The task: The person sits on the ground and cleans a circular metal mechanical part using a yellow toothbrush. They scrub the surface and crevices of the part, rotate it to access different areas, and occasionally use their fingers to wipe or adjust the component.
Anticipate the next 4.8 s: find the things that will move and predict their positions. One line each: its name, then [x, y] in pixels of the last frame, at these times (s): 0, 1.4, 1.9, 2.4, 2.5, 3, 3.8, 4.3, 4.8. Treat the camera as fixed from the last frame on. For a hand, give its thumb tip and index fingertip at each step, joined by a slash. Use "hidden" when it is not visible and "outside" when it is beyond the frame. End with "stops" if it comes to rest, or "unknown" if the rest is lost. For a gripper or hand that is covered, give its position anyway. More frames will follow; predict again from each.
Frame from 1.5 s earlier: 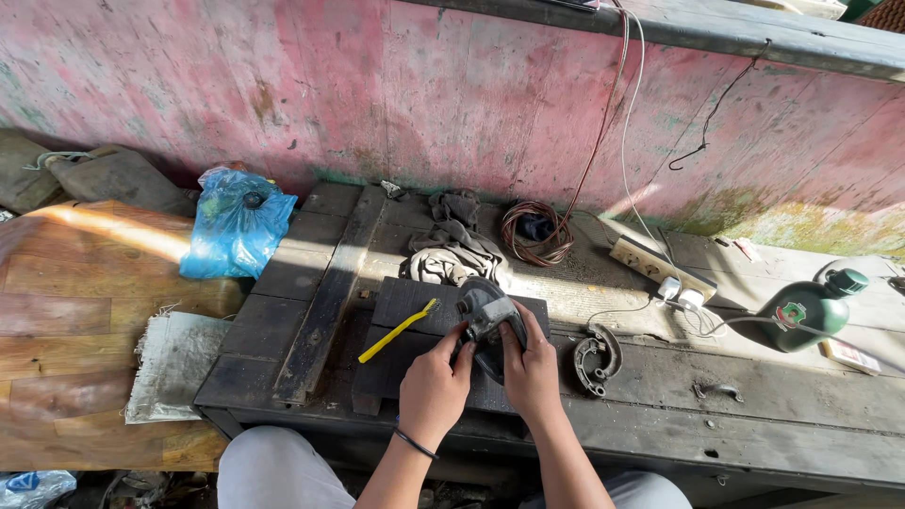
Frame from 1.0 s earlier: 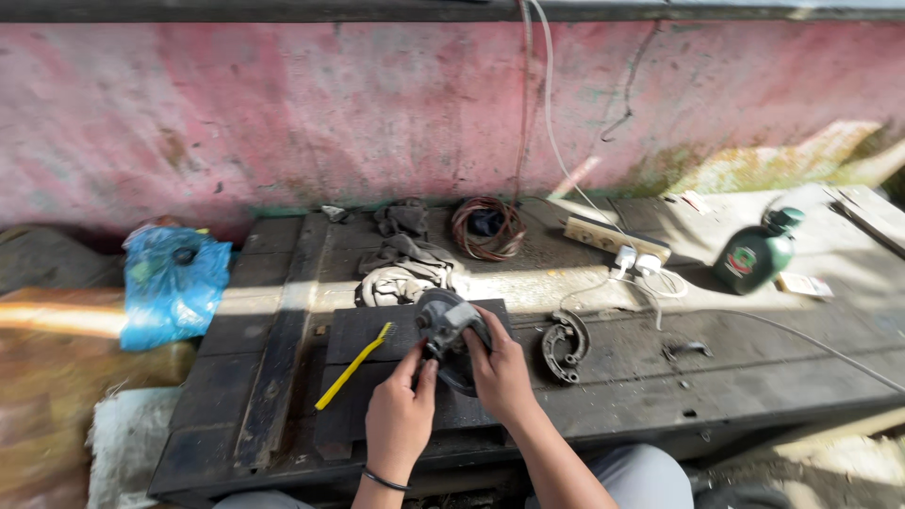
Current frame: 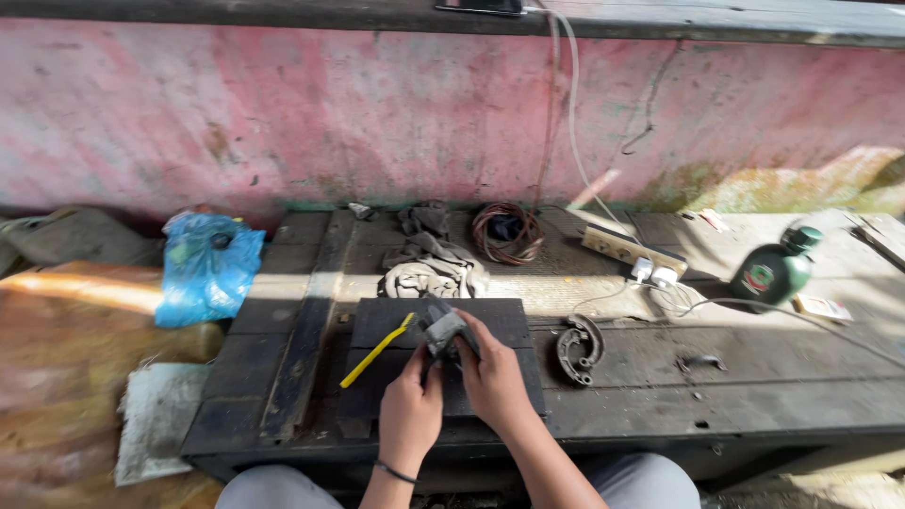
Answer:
circular metal brake plate: [445, 334] [481, 327] [472, 329] [461, 334] stops
left hand: [438, 364]/[433, 346] [454, 343]/[455, 328] [455, 345]/[450, 340] [443, 353]/[443, 347] [441, 352]/[441, 346] [430, 345]/[432, 340] [442, 351]/[443, 347] stops
right hand: [459, 342]/[453, 312] [495, 317]/[494, 302] [485, 323]/[485, 299] [473, 331]/[473, 306] [473, 328]/[473, 302] [480, 318]/[475, 297] stops

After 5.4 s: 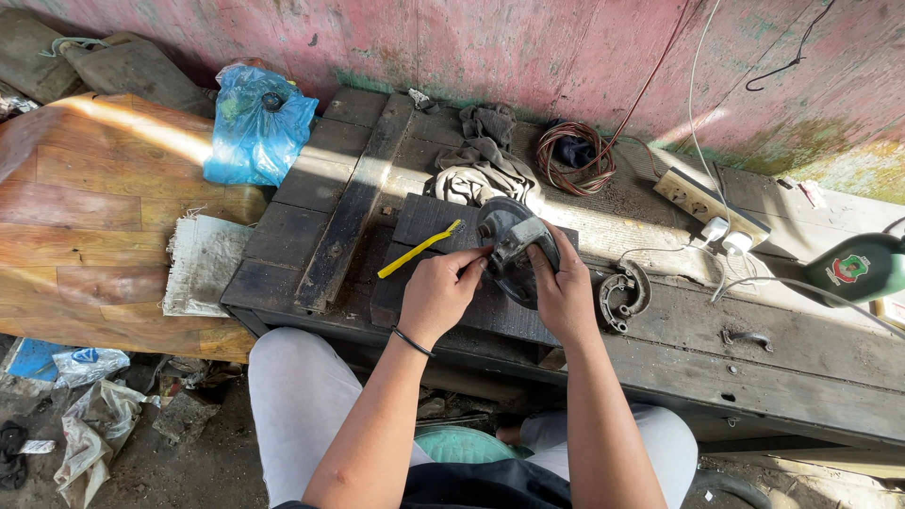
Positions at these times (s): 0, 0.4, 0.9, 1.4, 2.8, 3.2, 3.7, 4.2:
blue-handled scraping tool: hidden hidden hidden [415, 324] [420, 323] [406, 307] stops

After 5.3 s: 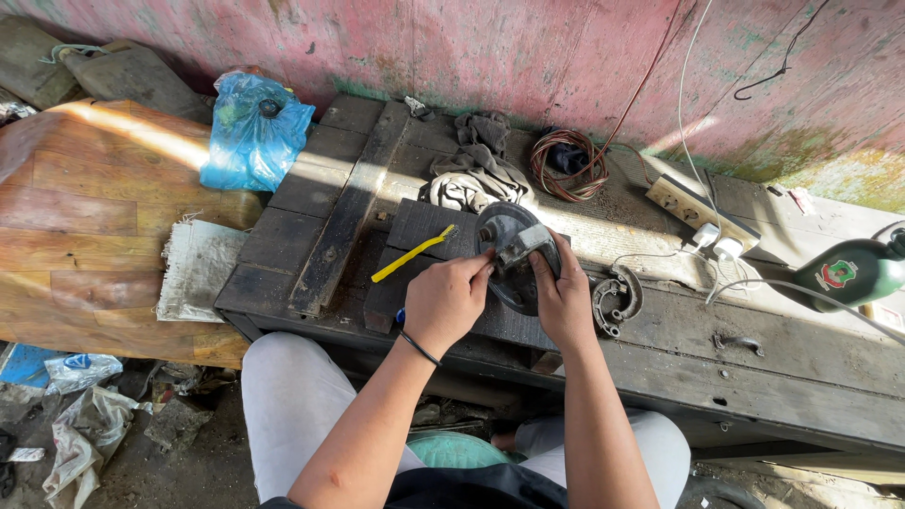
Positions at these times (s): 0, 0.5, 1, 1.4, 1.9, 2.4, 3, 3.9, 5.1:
left hand: [488, 270]/[492, 257] [486, 271]/[491, 257] [491, 271]/[496, 252] [490, 271]/[493, 257] [486, 271]/[492, 257] [482, 264]/[490, 253] [488, 268]/[497, 249] [489, 267]/[481, 232] [488, 268]/[486, 245]

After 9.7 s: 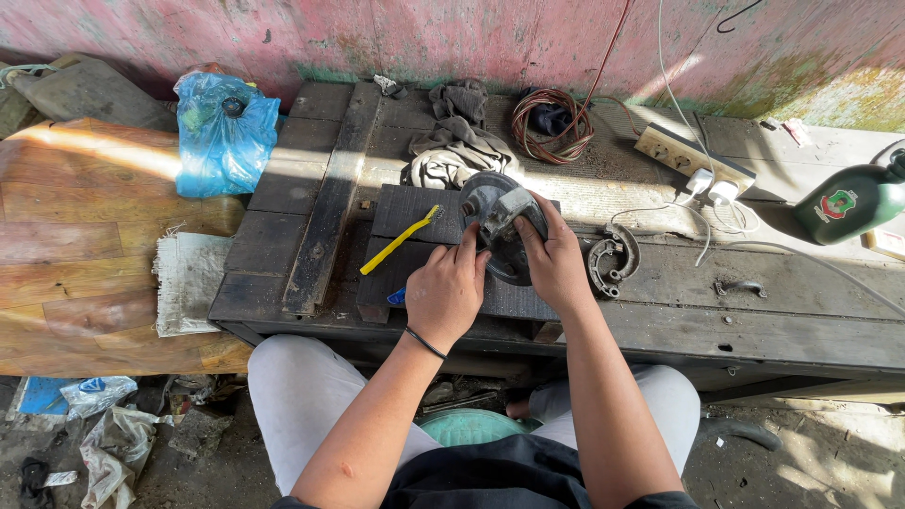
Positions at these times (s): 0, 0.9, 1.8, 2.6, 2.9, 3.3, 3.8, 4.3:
blue-handled scraping tool: [397, 297] [393, 284] [465, 238] [388, 297] [391, 294] [396, 299] [394, 295] [396, 302]
left hand: [487, 255]/[476, 228] [485, 247]/[475, 226] [470, 244]/[470, 239] [471, 241]/[470, 240] [475, 242]/[473, 241] [475, 242]/[472, 242] [478, 239]/[474, 240] [483, 257]/[479, 256]

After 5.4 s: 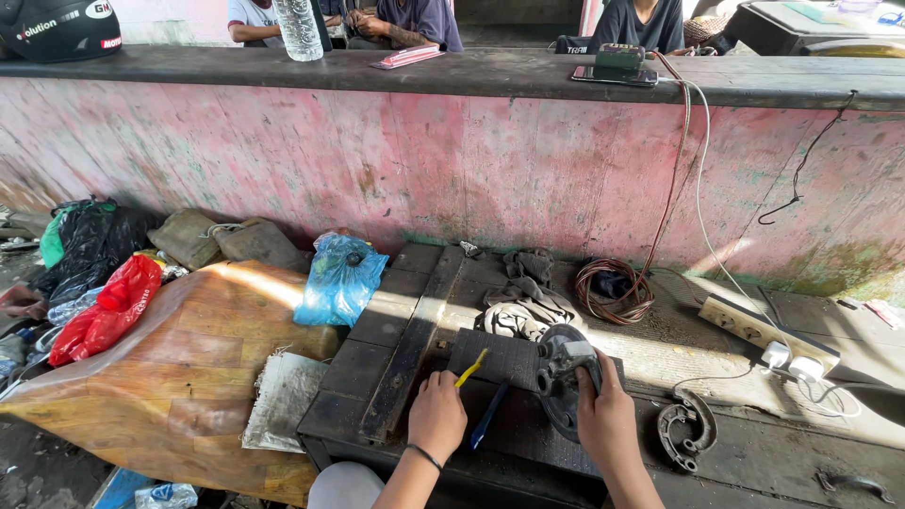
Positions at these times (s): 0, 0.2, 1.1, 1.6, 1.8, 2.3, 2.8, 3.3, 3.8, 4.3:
circular metal brake plate: [568, 376] [577, 377] [555, 393] [584, 389] [588, 396] [559, 394] [558, 393] [569, 391] [570, 389] [560, 389]
yellow toothbrush: [468, 372] [471, 386] [525, 403] [559, 413] [543, 419] [529, 412] [537, 427] [577, 484] [567, 471] [553, 472]
left hand: [456, 389]/[457, 387] [461, 406]/[468, 409] unknown
right hand: [582, 372]/[590, 352] [593, 375]/[601, 359] [563, 395]/[566, 364] [596, 378]/[609, 363] [602, 385]/[615, 368] [568, 394]/[570, 363] [568, 386]/[572, 360] [578, 376]/[589, 355] [583, 373]/[594, 354] [570, 381]/[580, 354]

